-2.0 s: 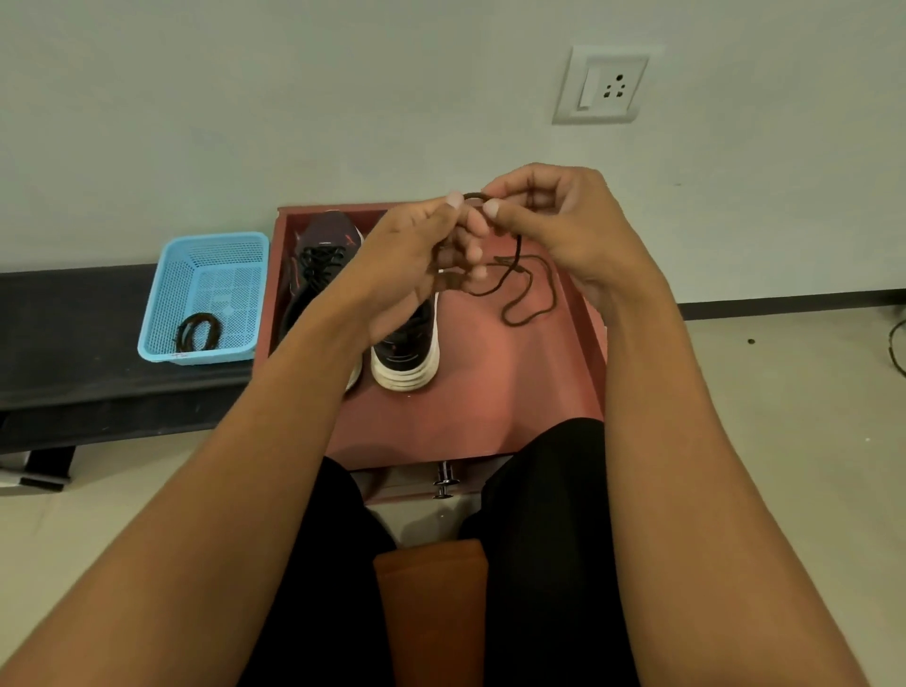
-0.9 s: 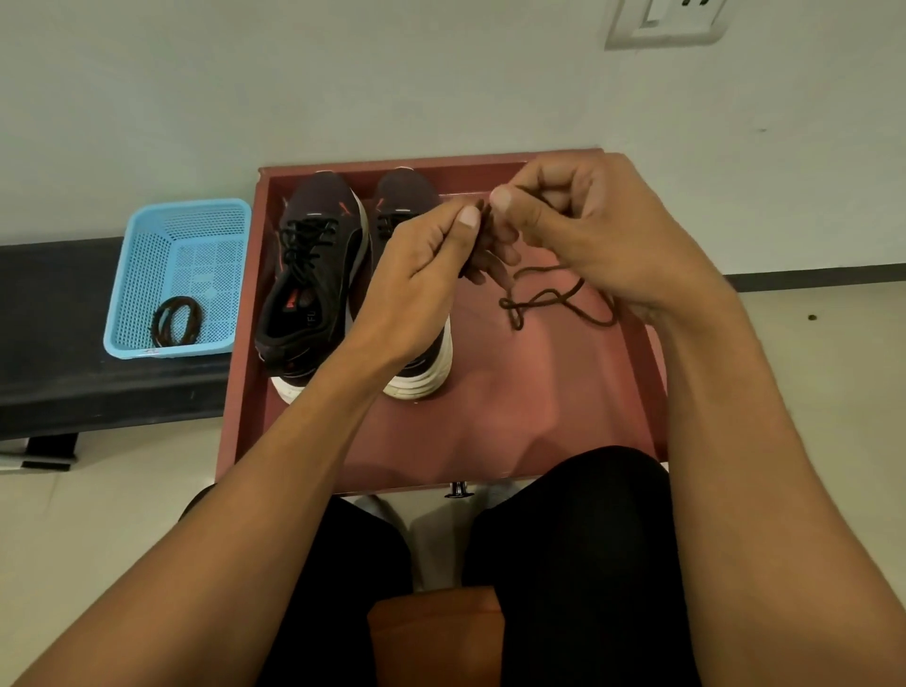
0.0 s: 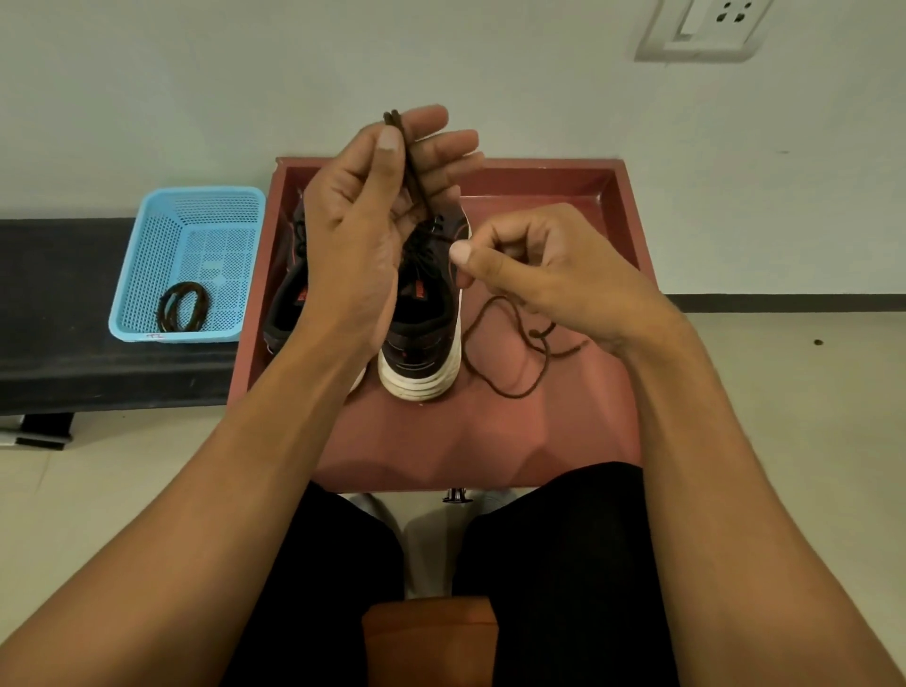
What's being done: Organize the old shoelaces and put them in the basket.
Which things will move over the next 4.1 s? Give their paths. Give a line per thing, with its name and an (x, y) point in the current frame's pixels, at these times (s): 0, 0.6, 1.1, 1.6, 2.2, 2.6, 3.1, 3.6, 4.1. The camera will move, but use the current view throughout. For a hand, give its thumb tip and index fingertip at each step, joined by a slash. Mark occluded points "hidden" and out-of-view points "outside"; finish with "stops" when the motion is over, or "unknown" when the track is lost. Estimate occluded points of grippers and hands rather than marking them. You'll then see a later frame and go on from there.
brown shoelace: (428, 212) (507, 260) (455, 217) (471, 234) (497, 239) (463, 204) (496, 248) (492, 216) (463, 220)
left hand: (394, 152)/(440, 142) (494, 232)/(528, 265) (432, 179)/(477, 156) (455, 195)/(497, 218) (463, 182)/(537, 230) (407, 156)/(496, 173) (485, 213)/(516, 252) (463, 185)/(526, 199) (449, 192)/(487, 212)
right hand: (462, 246)/(468, 282) (532, 174)/(539, 211) (477, 246)/(494, 297) (496, 208)/(502, 257) (529, 180)/(528, 233) (487, 245)/(504, 301) (525, 186)/(532, 234) (505, 241)/(511, 288) (485, 242)/(486, 285)

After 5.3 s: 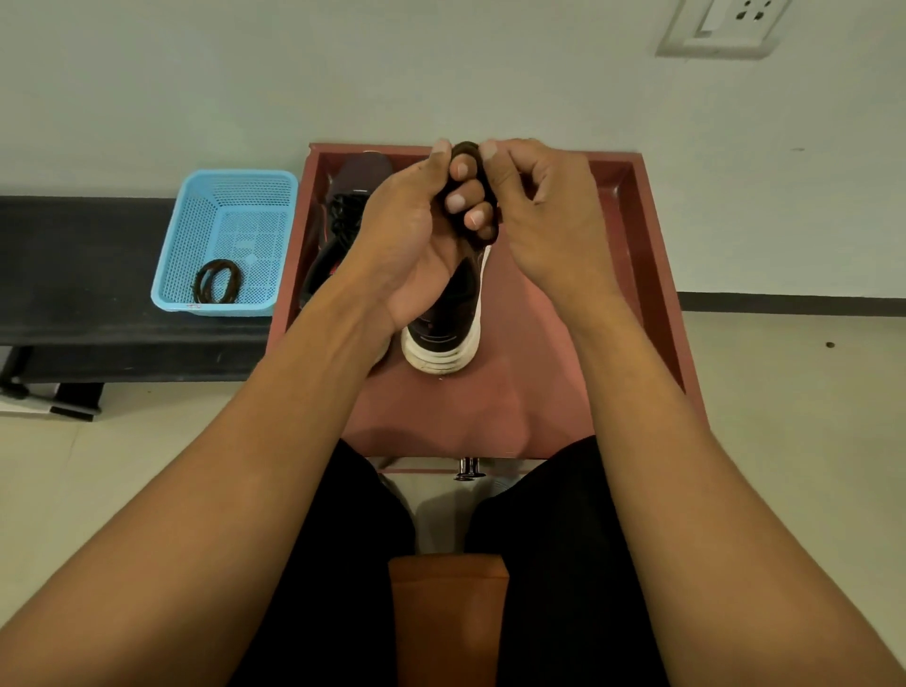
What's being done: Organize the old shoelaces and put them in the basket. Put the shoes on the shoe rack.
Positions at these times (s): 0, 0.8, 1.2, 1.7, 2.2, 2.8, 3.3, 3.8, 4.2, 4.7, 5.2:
brown shoelace: (481, 191) (163, 212) (213, 230) (252, 254) (263, 274) stops
dark sneaker with white sole: (341, 231) (341, 231) (341, 231) (341, 231) (341, 231) (341, 231) (341, 231) (341, 231) (361, 245) (362, 249) (362, 229)
dark sneaker with white sole: (449, 305) (449, 305) (449, 305) (449, 305) (449, 305) (449, 305) (449, 305) (449, 305) (430, 261) (428, 263) (432, 249)
left hand: (447, 145)/(468, 182) (134, 196)/(131, 197) (178, 223)/(188, 217) (229, 236)/(241, 229) (228, 243)/(232, 237) (218, 244)/(229, 232) (236, 214)/(246, 196) (325, 225)/(329, 198) (367, 320)/(351, 286) (354, 325)/(360, 297) (336, 321)/(357, 294)
right hand: (493, 146)/(471, 185) (165, 187)/(164, 192) (225, 212)/(221, 217) (261, 216)/(257, 215) (260, 246)/(254, 231) (264, 220)/(254, 224) (251, 224)/(284, 214) (362, 217)/(376, 176) (409, 330)/(424, 314) (423, 333)/(417, 315) (425, 323)/(405, 295)

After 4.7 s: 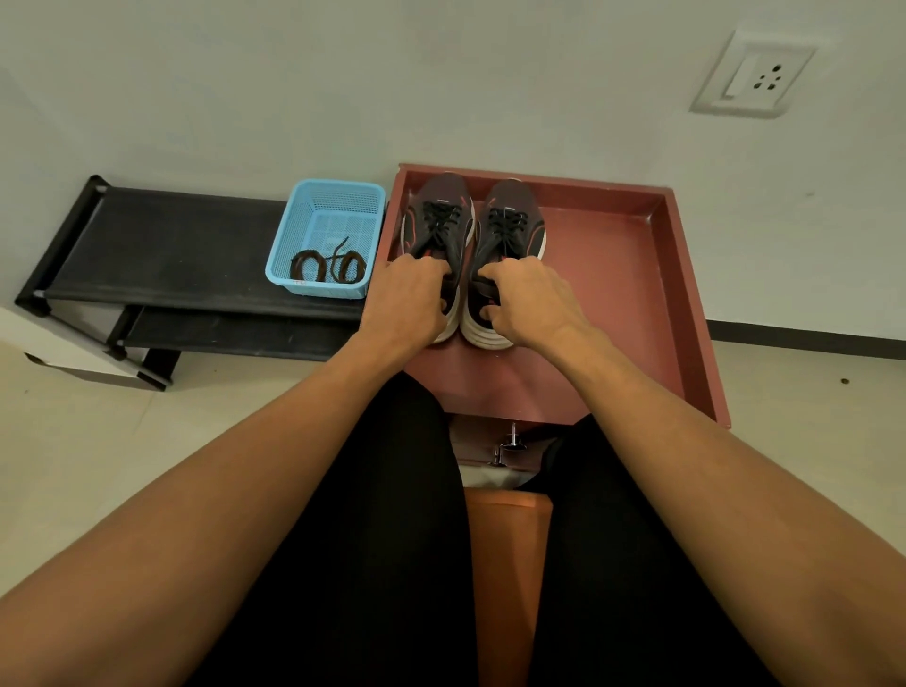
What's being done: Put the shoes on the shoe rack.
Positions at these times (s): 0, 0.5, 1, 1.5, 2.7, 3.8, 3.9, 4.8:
dark sneaker with white sole: (436, 248) (443, 229) (383, 197) (156, 236) (45, 425) (153, 338) (155, 335) (163, 328)
dark sneaker with white sole: (505, 251) (518, 233) (463, 197) (238, 224) (113, 397) (188, 342) (187, 341) (189, 334)
left hand: (437, 299)/(443, 278) (433, 287)/(450, 269) (362, 266)/(375, 237) (110, 305)/(123, 272) outside/(0, 457) (125, 345)/(134, 320) (127, 343)/(137, 318) (137, 332)/(136, 308)
right hand: (491, 310)/(487, 296) (498, 297)/(484, 275) (433, 276)/(417, 259) (194, 315)/(177, 304) (66, 475)/(54, 469) (177, 338)/(171, 323) (176, 336)/(170, 324) (178, 328)/(168, 307)

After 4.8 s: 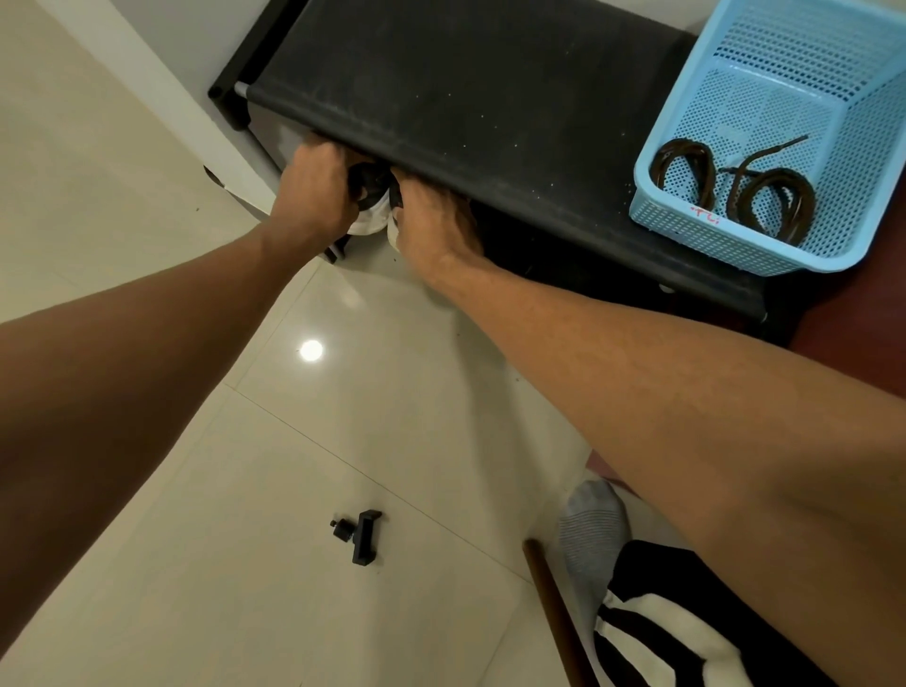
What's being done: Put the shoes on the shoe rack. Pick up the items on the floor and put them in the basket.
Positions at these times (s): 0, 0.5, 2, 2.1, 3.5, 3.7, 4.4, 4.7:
dark sneaker with white sole: (367, 191) (362, 200) (355, 207) stops
dark sneaker with white sole: (399, 212) (395, 199) (418, 230) stops
left hand: (349, 194)/(355, 155) (356, 243)/(349, 147) outside outside (333, 443)/(292, 419) (304, 532)/(274, 521) (364, 567)/(355, 555) (367, 568)/(366, 558)
right hand: (404, 207)/(398, 168) (389, 265)/(377, 165) outside outside (444, 366)/(427, 324) (370, 454)/(359, 417) (397, 559)/(381, 540) (398, 543)/(373, 530)

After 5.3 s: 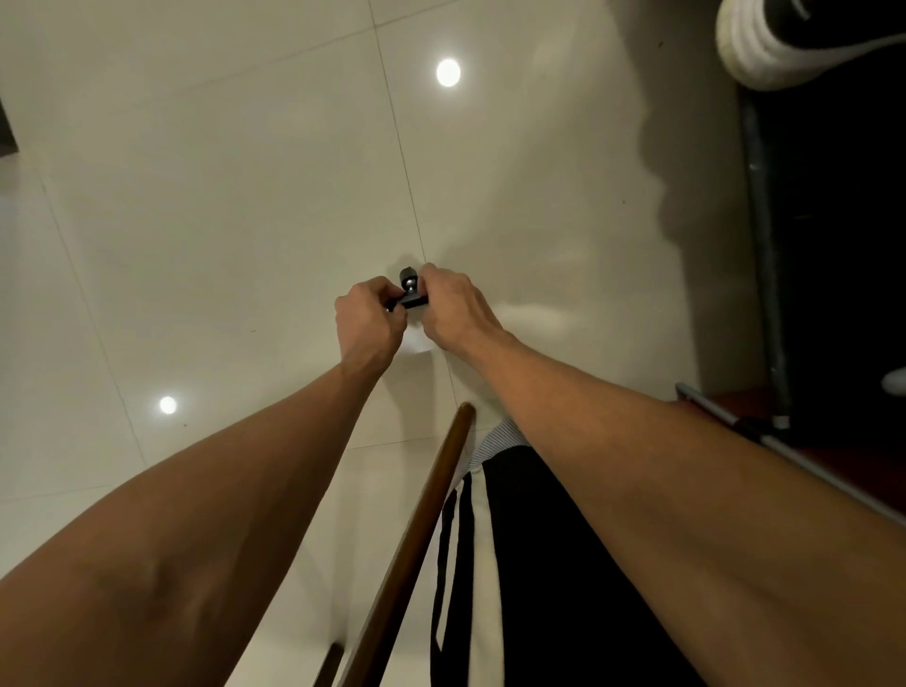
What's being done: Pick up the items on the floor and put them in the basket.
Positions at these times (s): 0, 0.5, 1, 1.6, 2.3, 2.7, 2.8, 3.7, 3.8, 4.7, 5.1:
black phone holder clamp: (409, 292) (472, 248) outside outside outside outside stops
left hand: (394, 310)/(401, 296) (453, 271)/(468, 253) outside outside outside unknown
right hand: (446, 309)/(428, 292) (538, 262)/(499, 255) outside outside outside unknown

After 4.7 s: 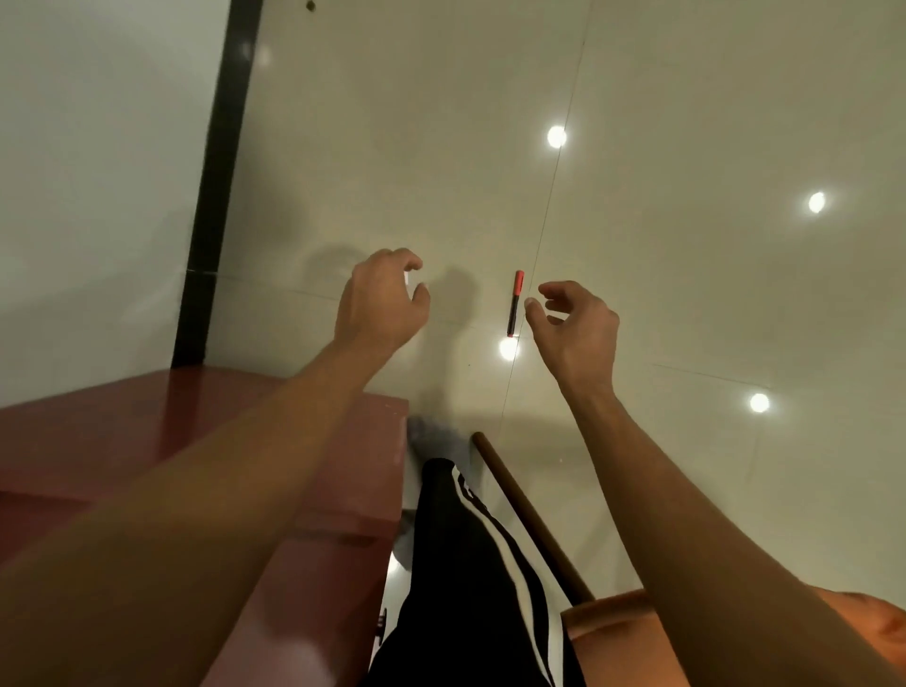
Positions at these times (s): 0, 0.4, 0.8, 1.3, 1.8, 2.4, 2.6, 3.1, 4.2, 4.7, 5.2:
red and black marker: (515, 303) (515, 303) (515, 301) (516, 299) (501, 297) (384, 247) (229, 316) outside outside outside outside
small white and yellow packet: hidden hidden (400, 273) (404, 281) (406, 285) (290, 284) (139, 420) outside outside outside outside
left hand: (420, 287)/(420, 270) (420, 276)/(418, 253) (398, 290)/(396, 262) (398, 281)/(399, 279) (398, 290)/(401, 289) (277, 296)/(269, 283) (99, 444)/(86, 428) outside outside outside outside
right hand: (535, 298)/(544, 287) (520, 297)/(534, 288) (504, 305)/(516, 298) (517, 313)/(510, 308) (500, 312)/(495, 297) (373, 275)/(363, 237) (210, 357)/(187, 303) outside outside outside outside

